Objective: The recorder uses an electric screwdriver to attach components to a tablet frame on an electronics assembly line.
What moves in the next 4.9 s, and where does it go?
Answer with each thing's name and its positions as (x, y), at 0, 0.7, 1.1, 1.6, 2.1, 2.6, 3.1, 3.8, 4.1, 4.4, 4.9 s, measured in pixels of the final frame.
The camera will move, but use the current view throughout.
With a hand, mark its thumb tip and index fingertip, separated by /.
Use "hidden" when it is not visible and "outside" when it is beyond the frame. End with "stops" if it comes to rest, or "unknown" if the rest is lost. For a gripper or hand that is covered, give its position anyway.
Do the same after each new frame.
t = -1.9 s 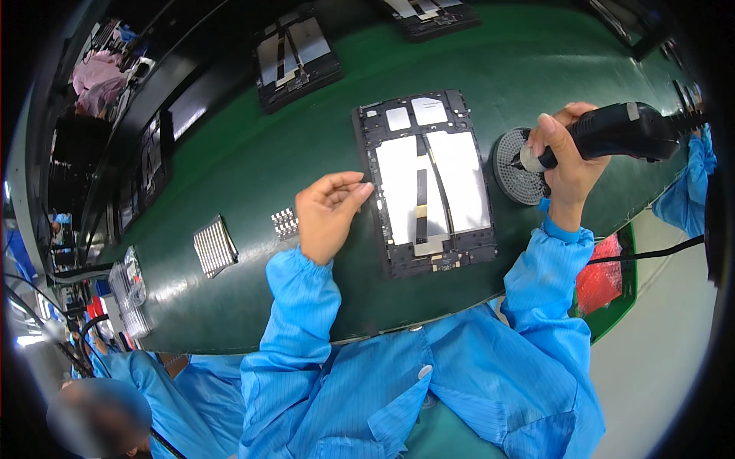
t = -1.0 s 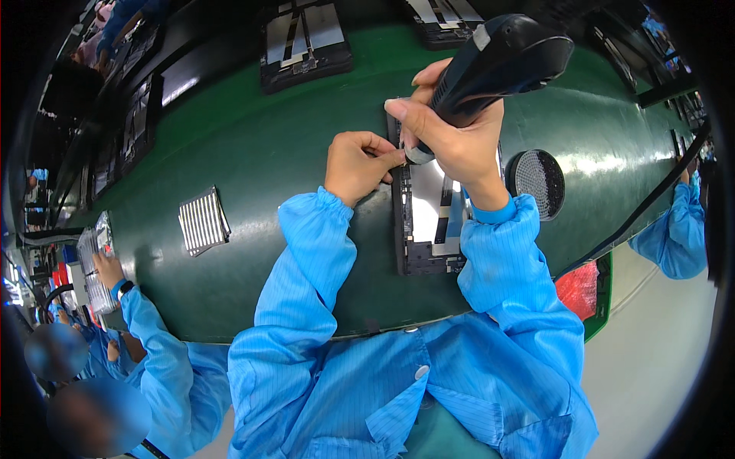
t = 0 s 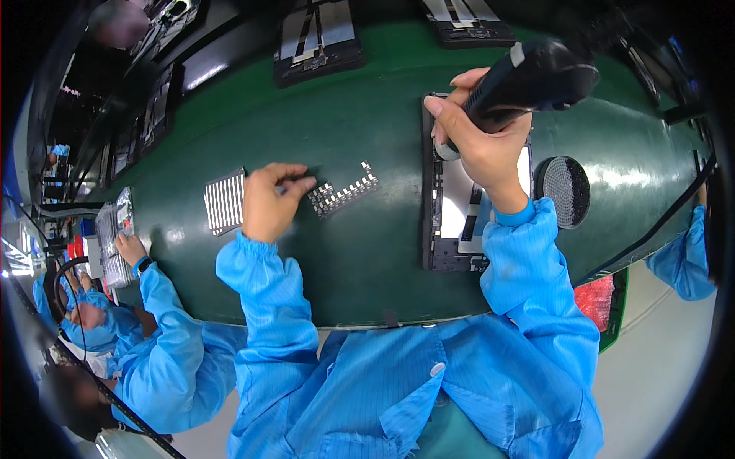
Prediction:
black electric screwdriver: (519, 88) (647, 189) (635, 173) (629, 171) (574, 107) (502, 58) (485, 72) (607, 170) (591, 177) (558, 165) (521, 147)
black tablet frame with silver panels: (469, 189) (469, 189) (469, 189) (469, 189) (469, 189) (469, 189) (469, 189) (481, 168) (488, 83) (451, 13) (372, 19)
black tablet frame with silver panels: (465, 18) (465, 18) (465, 18) (465, 18) (465, 18) (465, 18) (465, 18) (465, 18) (465, 18) (465, 18) (325, 24)
strip of small metal clips: (343, 192) (357, 170) (340, 191) (333, 192) stops
left hand: (312, 184)/(299, 168) (368, 185)/(360, 168) (364, 187)/(360, 185) (367, 217)/(369, 208) (404, 229)/(402, 221) (407, 203)/(406, 194) (386, 197)/(396, 190) (437, 261)/(450, 227) (452, 139)/(456, 105) (443, 56)/(442, 44) (303, 60)/(311, 28)
right hand: (434, 105)/(453, 86) (604, 164)/(621, 161) (582, 154)/(599, 150) (576, 154)/(593, 149) (487, 110)/(515, 81) (417, 87)/(437, 65) (402, 108)/(418, 83) (542, 137)/(576, 125) (527, 155)/(559, 142) (498, 162)/(524, 143) (481, 156)/(499, 140)

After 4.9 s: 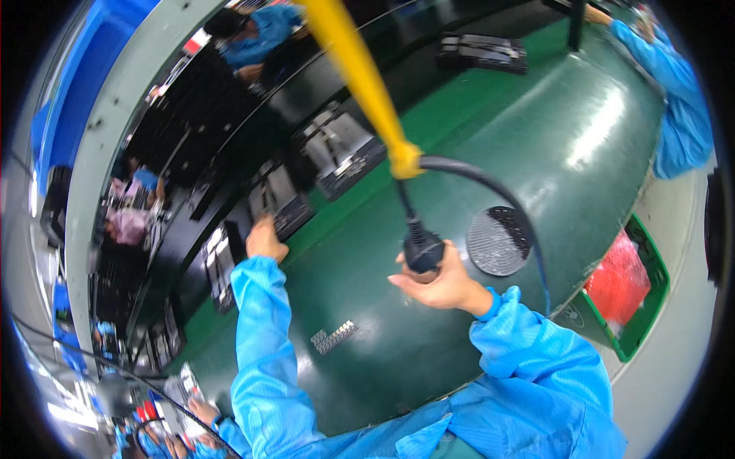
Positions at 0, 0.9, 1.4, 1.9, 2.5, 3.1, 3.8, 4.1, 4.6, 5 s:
black electric screwdriver: (423, 250) (554, 178) (530, 171) (528, 176) (479, 238) (364, 236) (370, 256) (391, 263) (557, 209) (546, 188)
black tablet frame with silver panels: (278, 201) (423, 300) (422, 284) (424, 291) stops
left hand: (275, 242)/(268, 214) (421, 381)/(419, 356) (442, 357)/(441, 343) (380, 329)/(377, 321) (380, 287)/(376, 285) (381, 287)/(379, 289) (329, 296)/(328, 294) (333, 324)/(325, 319) (324, 351)/(309, 341) (327, 354)/(311, 345)
right hand: (394, 278)/(401, 258) (493, 195)/(507, 183) (480, 194)/(492, 179) (481, 194)/(493, 177) (427, 248)/(439, 217) (335, 283)/(331, 261) (334, 294)/(334, 276) (348, 295)/(340, 247) (517, 214)/(527, 191) (488, 209)/(505, 191)

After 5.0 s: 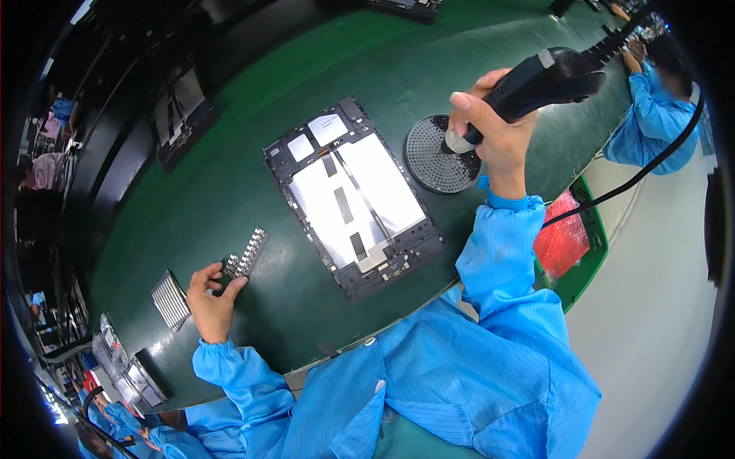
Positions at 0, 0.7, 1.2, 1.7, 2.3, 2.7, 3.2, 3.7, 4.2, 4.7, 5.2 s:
black electric screwdriver: (531, 90) (502, 86) (525, 112) (316, 105) (253, 103) (263, 126) (390, 89) (447, 113) (382, 142) (341, 154) (348, 136)
black tablet frame with silver panels: (353, 197) (353, 197) (353, 197) (353, 197) (353, 197) (353, 197) (355, 189) (268, 101) (161, 146) stops
black tablet frame with silver panels: (408, 6) (408, 6) (408, 6) (408, 6) (408, 6) (408, 6) (408, 6) (408, 6) (408, 6) (304, 13) (274, 49)
strip of small metal clips: (245, 256) (246, 257) (262, 247) (223, 253) stops
left hand: (240, 282)/(221, 272) (230, 274)/(222, 272) (266, 259)/(263, 250) (286, 251)/(282, 250) (240, 232)/(237, 223) (232, 240)/(231, 228) (345, 282)/(328, 251) (266, 169)/(247, 144) (277, 108)/(260, 92) (329, 63)/(288, 26) (261, 113)/(258, 75)
right hand: (457, 97)/(479, 83) (428, 107)/(448, 94) (464, 108)/(484, 79) (253, 173)/(259, 123) (221, 171)/(226, 142) (228, 190)/(227, 165) (315, 103)/(330, 60) (383, 117)/(405, 88) (337, 186)/(347, 145) (329, 188)/(341, 144) (331, 177)/(353, 147)

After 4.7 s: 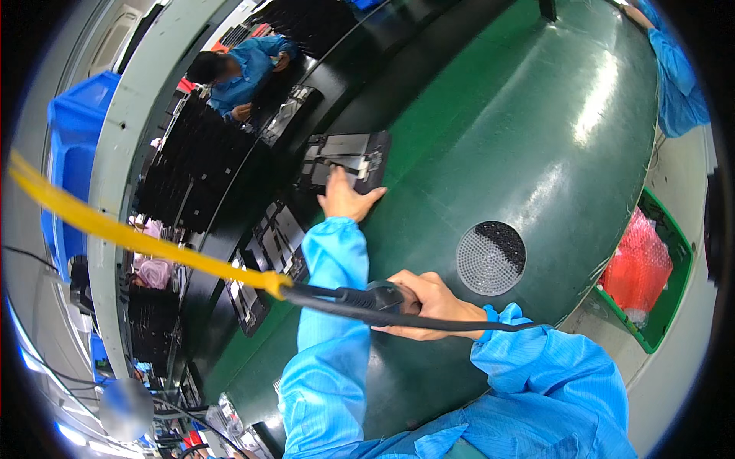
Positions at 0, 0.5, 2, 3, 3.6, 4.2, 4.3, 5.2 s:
black electric screwdriver: (388, 301) (393, 283) (502, 198) (413, 290) (337, 276) (349, 299) (349, 296) (520, 200)
black tablet frame with silver panels: (345, 161) (333, 201) (418, 313) stops
strip of small metal clips: (329, 355) (329, 355) (329, 355) (329, 355) (329, 355) (329, 355) (329, 355) (357, 348)
left hand: (385, 191)/(341, 164) (343, 246)/(331, 217) (371, 331)/(368, 323) (380, 308)/(375, 307) (381, 309)/(380, 309) (380, 308)/(381, 308) (380, 316)/(381, 314) (346, 356)/(344, 348)
right hand: (382, 327)/(387, 293) (384, 317)/(400, 290) (449, 237)/(464, 218) (380, 301)/(380, 275) (328, 313)/(322, 297) (330, 318)/(328, 303) (333, 312)/(330, 296) (460, 235)/(469, 206)

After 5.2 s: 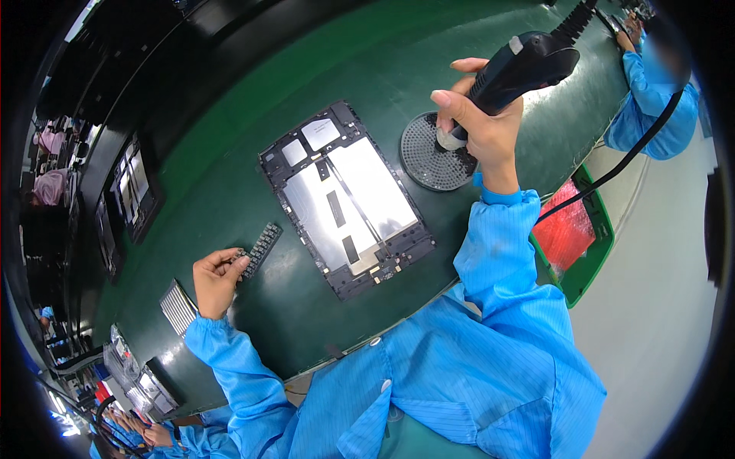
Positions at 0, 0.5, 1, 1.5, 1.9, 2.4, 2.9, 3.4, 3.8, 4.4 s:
black electric screwdriver: (513, 77) (494, 81) (493, 85) (435, 94) (390, 99) (326, 71) (290, 92) (295, 97) (303, 110) (299, 108)
strip of small metal clips: (260, 250) (256, 253) (256, 244) (250, 230) (227, 244) stops
left hand: (245, 261)/(242, 252) (238, 259)/(231, 256) (235, 264)/(234, 259) (250, 238)/(247, 234) (252, 256)/(246, 257) (323, 255)/(320, 247) (308, 248)/(309, 236) (305, 254)/(311, 239) stops
right hand: (436, 94)/(450, 71) (422, 103)/(442, 87) (425, 103)/(444, 90) (376, 119)/(391, 102) (320, 139)/(339, 110) (236, 168)/(240, 126) (223, 182)/(223, 150) (232, 183)/(231, 151) (233, 197)/(225, 158) (233, 197)/(225, 161)

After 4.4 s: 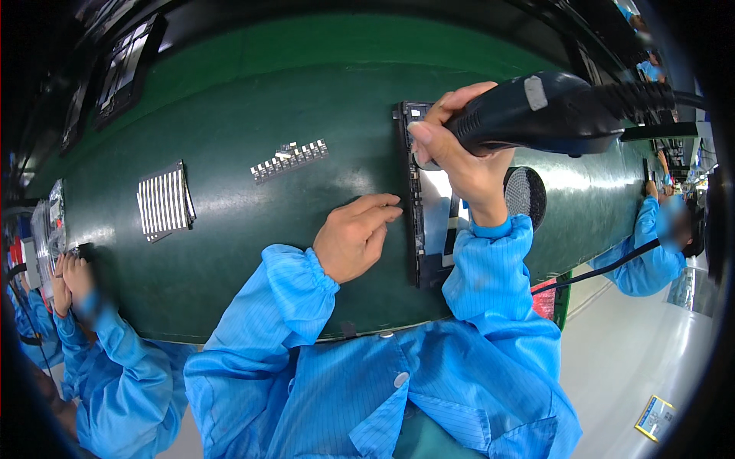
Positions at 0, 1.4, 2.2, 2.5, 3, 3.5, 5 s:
black electric screwdriver: (523, 117) (534, 155) stops
left hand: (380, 224)/(398, 213) (427, 155)/(422, 132) (434, 146)/(423, 112) (445, 146)/(430, 108) (447, 144)/(432, 106) (447, 142)/(430, 104) (440, 145)/(427, 112)
right hand: (412, 128)/(442, 93) (492, 241)/(532, 215) (426, 298)/(423, 294) (419, 314)/(415, 311) (419, 336)/(415, 332) (419, 345)/(415, 340) (440, 294)/(442, 280)

